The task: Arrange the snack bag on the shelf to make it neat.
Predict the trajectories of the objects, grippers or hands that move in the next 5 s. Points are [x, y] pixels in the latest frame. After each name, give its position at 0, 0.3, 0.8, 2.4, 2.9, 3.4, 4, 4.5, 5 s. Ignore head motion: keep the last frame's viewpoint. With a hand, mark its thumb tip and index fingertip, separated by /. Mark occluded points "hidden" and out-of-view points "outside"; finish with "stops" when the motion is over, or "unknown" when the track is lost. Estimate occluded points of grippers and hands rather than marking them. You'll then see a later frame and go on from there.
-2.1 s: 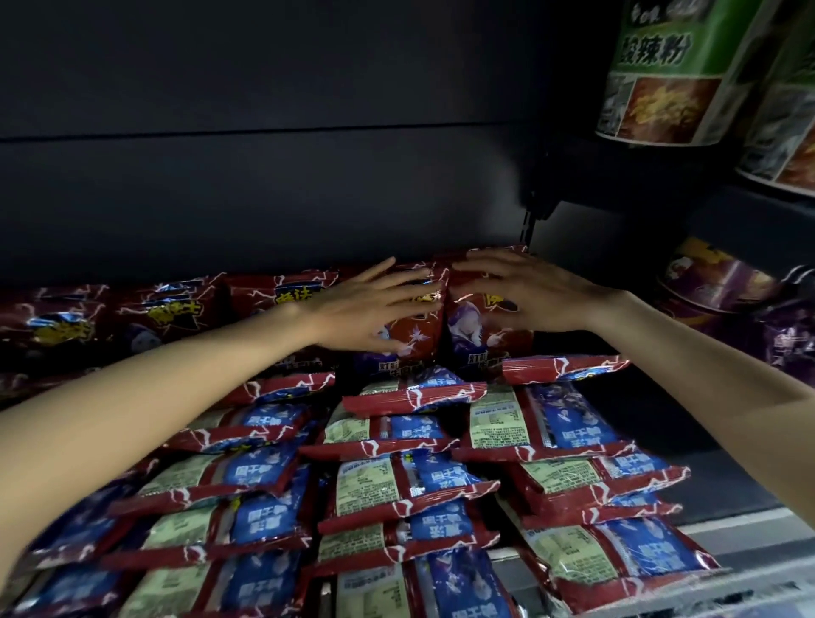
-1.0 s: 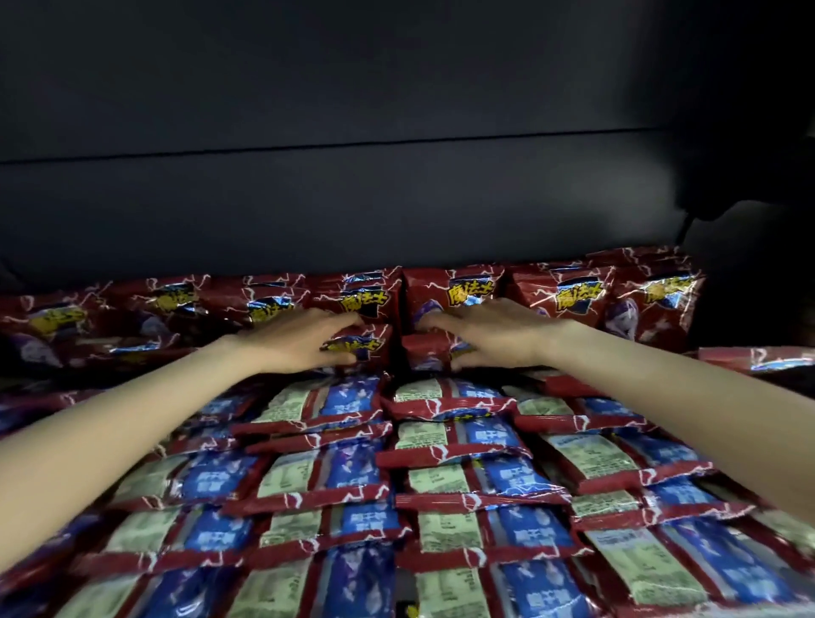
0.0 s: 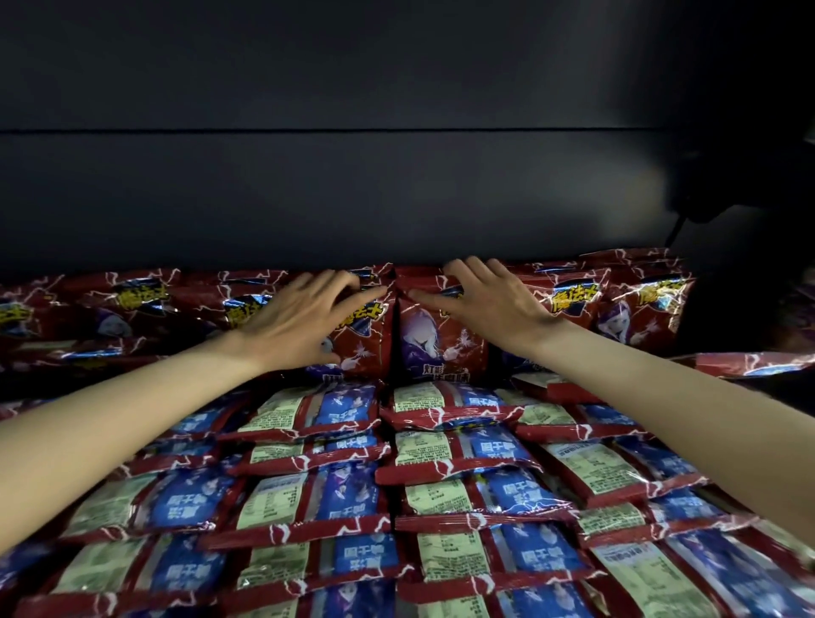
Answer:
dark red snack bag: [344, 336] [342, 336] [347, 331] [335, 321] stops
dark red snack bag: [443, 336] [444, 336] [445, 332] [436, 317] stops
dark red snack bag: [76, 350] [76, 350] [76, 350] [76, 350] [67, 394] [90, 351] [107, 342] [113, 348] [115, 343]
dark red snack bag: hidden hidden hidden [183, 348] [175, 340] [204, 335] [224, 333] [235, 335] [237, 334]
left hand: [338, 366]/[372, 281] [335, 366]/[378, 283] [342, 367]/[391, 292] unknown
right hand: [490, 308]/[415, 284] [484, 301]/[417, 287] [475, 340]/[412, 313] [189, 373]/[188, 348] [146, 421]/[192, 345] [204, 340]/[199, 305] [265, 308]/[203, 317] [270, 327]/[218, 310] [247, 352]/[193, 298]

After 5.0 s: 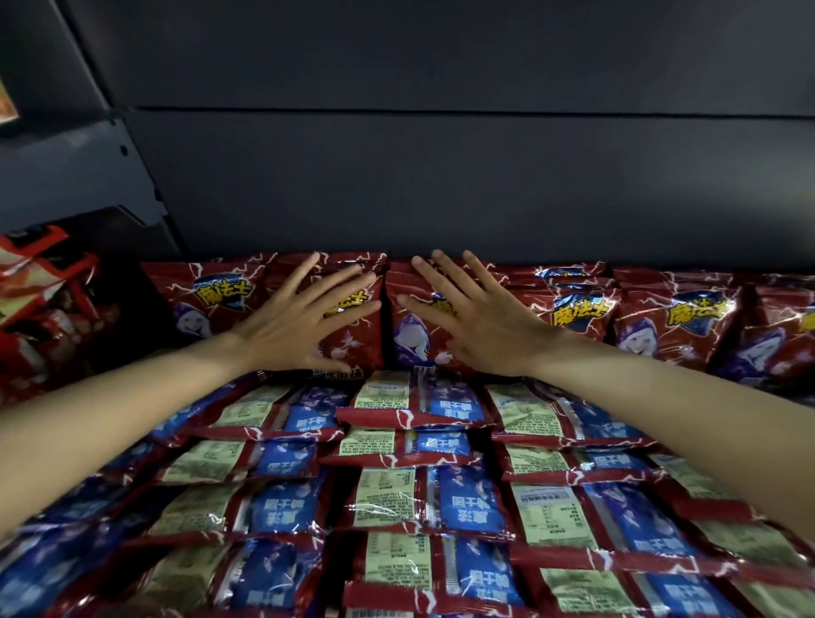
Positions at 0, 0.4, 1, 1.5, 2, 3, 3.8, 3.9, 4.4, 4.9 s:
dark red snack bag: [334, 326] [330, 328] [302, 339] [302, 339] [302, 339] [302, 339] [302, 339] [302, 339] [302, 339] hidden
dark red snack bag: hidden hidden [25, 492] [59, 389] [158, 339] [124, 366] [138, 360] [75, 387] stops
dark red snack bag: hidden hidden [17, 469] [17, 469] [17, 469] [17, 469] [17, 469] [17, 469] [70, 465] [116, 408]
dark red snack bag: [278, 410] [278, 410] [278, 410] [278, 410] [278, 410] [278, 410] [278, 410] [278, 410] [252, 417] [288, 357]
left hand: [358, 360]/[379, 290] [350, 363]/[378, 289] [146, 375]/[186, 358] [155, 333]/[169, 310] [207, 289]/[203, 252] [176, 337]/[178, 293] [214, 334]/[216, 262] [192, 355]/[206, 309] [128, 440]/[173, 396] [181, 344]/[191, 311]
right hand: [442, 345]/[404, 287] [435, 356]/[399, 286] [291, 398]/[284, 378] [248, 450]/[222, 411] [238, 288]/[212, 252] [223, 321]/[170, 299] [254, 341]/[254, 323] [257, 406]/[260, 374] [262, 450]/[257, 397] [297, 354]/[281, 296]

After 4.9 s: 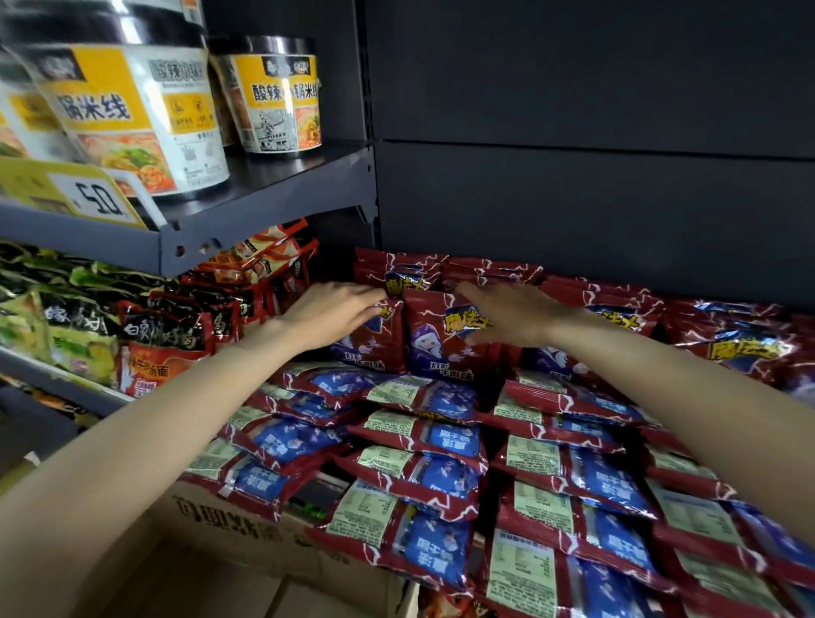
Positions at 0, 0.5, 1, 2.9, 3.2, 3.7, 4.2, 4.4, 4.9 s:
dark red snack bag: [363, 334] [381, 328] [386, 322] [375, 312] stops
dark red snack bag: [450, 336] [467, 337] [475, 332] [474, 324] stops
dark red snack bag: hidden hidden hidden [563, 389] [557, 397] [583, 380] [588, 359] stops
dark red snack bag: hidden hidden hidden [717, 429] [701, 436] [711, 392] [722, 381] [710, 385] [721, 383]
left hand: [381, 308]/[388, 287] [390, 314]/[407, 286] [396, 311]/[406, 287] [569, 398]/[610, 380] [584, 411]/[611, 388] [607, 384]/[609, 354] [617, 331]/[626, 295] [620, 336]/[633, 291] [599, 394]/[643, 305]
right hand: [463, 333]/[455, 286] [487, 331]/[463, 284] [526, 298]/[461, 280] [734, 444]/[667, 392] [725, 454]/[659, 405] [733, 391]/[696, 336] [742, 375]/[712, 306] [712, 379]/[689, 319] [717, 371]/[677, 322]

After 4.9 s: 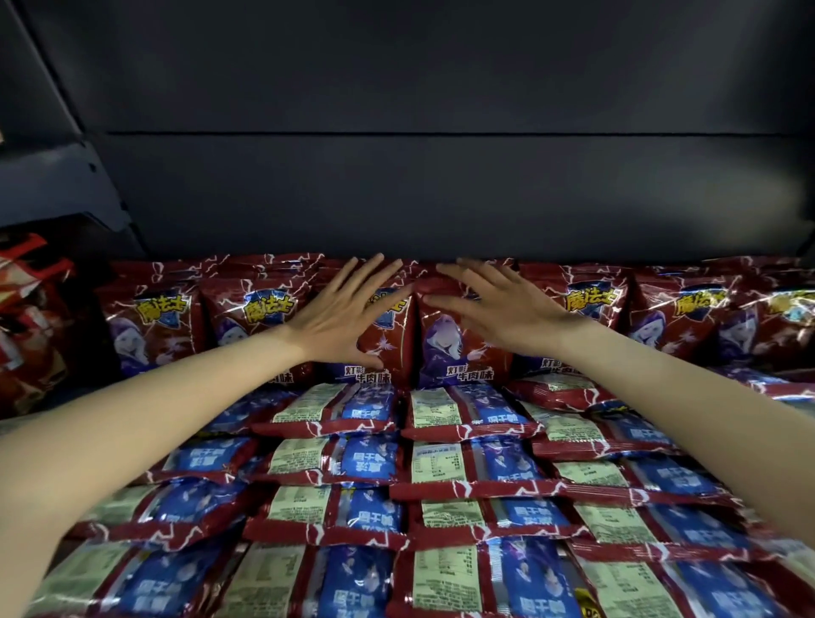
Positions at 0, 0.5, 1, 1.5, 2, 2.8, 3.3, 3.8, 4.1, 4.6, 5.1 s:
dark red snack bag: [567, 391] [567, 391] [567, 391] [549, 357] [549, 339] [556, 343] [561, 340] [578, 340] [578, 340] [577, 340] [581, 330]
dark red snack bag: hidden hidden [777, 393] [744, 367] [693, 344] [679, 344] [679, 341] [669, 341] [667, 340] [671, 342] [668, 336]
left hand: [386, 366]/[405, 277] [381, 374]/[399, 279] [551, 319]/[542, 301] [597, 347]/[605, 317] [595, 298]/[615, 271] [580, 392]/[624, 305] [581, 389]/[622, 309] [503, 373]/[530, 294] [497, 383]/[524, 295] [565, 391]/[610, 313] [610, 369]/[651, 320]
right hand: [464, 324]/[425, 288] [468, 368]/[430, 287] [663, 339]/[629, 331] [721, 367]/[679, 338] [685, 307]/[661, 277] [684, 324]/[646, 284] [688, 324]/[668, 258] [689, 365]/[633, 327] [676, 371]/[637, 312] [688, 366]/[650, 313] outside

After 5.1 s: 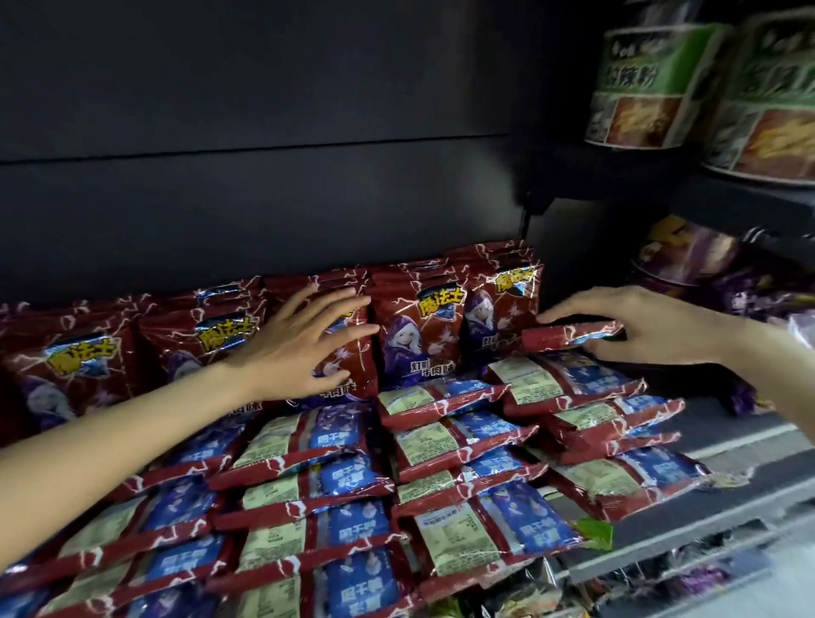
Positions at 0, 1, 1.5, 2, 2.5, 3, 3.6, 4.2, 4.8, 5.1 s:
dark red snack bag: [570, 335] [509, 316] [520, 315] [533, 307] [533, 307] hidden hidden hidden hidden hidden
dark red snack bag: [439, 399] [439, 399] [439, 399] [449, 394] [449, 396] [430, 346] stops
dark red snack bag: [563, 380] [563, 380] [563, 380] [539, 363] [540, 356] [523, 330] [522, 333] [521, 331] [528, 322] [528, 322]
dark red snack bag: [295, 442] [295, 442] [295, 442] [295, 442] [295, 442] [295, 442] [295, 442] [295, 442] [295, 442] [312, 429]
left hand: [350, 372]/[377, 318] [433, 366]/[464, 299] [475, 351]/[495, 290] [467, 428]/[481, 360] [464, 396]/[473, 366] [444, 302]/[441, 278] [438, 401]/[472, 331] [443, 387]/[475, 332] [150, 483]/[169, 427] [157, 489]/[207, 422]
right hand: [577, 343]/[535, 319] [501, 278]/[483, 260] [529, 295]/[510, 274] [562, 377]/[520, 344] [568, 372]/[529, 346] [534, 311]/[520, 268] [528, 355]/[497, 294] [524, 338]/[499, 295] [338, 449]/[292, 404] [303, 452]/[248, 417]

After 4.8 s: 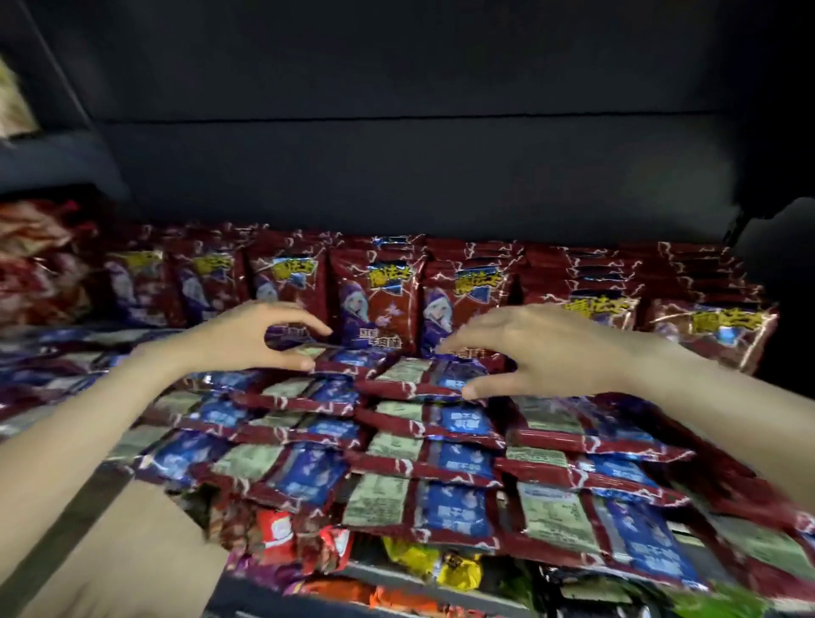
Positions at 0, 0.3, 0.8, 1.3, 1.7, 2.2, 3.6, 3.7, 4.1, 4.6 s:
dark red snack bag: [337, 359] [329, 357] [350, 341] [367, 319] [368, 317] [365, 318] [344, 316] stops
dark red snack bag: [430, 377] [434, 376] [455, 348] [459, 329] [459, 330] [456, 327] [418, 308] stops
dark red snack bag: hidden hidden hidden hidden hidden hidden [184, 315] [187, 314] [204, 306] [209, 304]
dark red snack bag: hidden hidden hidden hidden hidden hidden [248, 319] [257, 316] [269, 306] [278, 308]
left hand: [321, 366]/[338, 333] [320, 376]/[360, 341] [359, 343]/[382, 321] [382, 299]/[394, 259] [368, 353]/[407, 292] [367, 339]/[404, 293] [182, 322]/[209, 276] [186, 323]/[215, 274] [205, 299]/[223, 254] [205, 334]/[224, 254]
right hand: [460, 389]/[430, 343] [427, 387]/[392, 345] [451, 338]/[429, 300] [458, 311]/[434, 264] [464, 297]/[429, 280] [447, 340]/[429, 283] [246, 316]/[238, 281] [250, 312]/[246, 272] [274, 290]/[246, 253] [294, 319]/[259, 259]

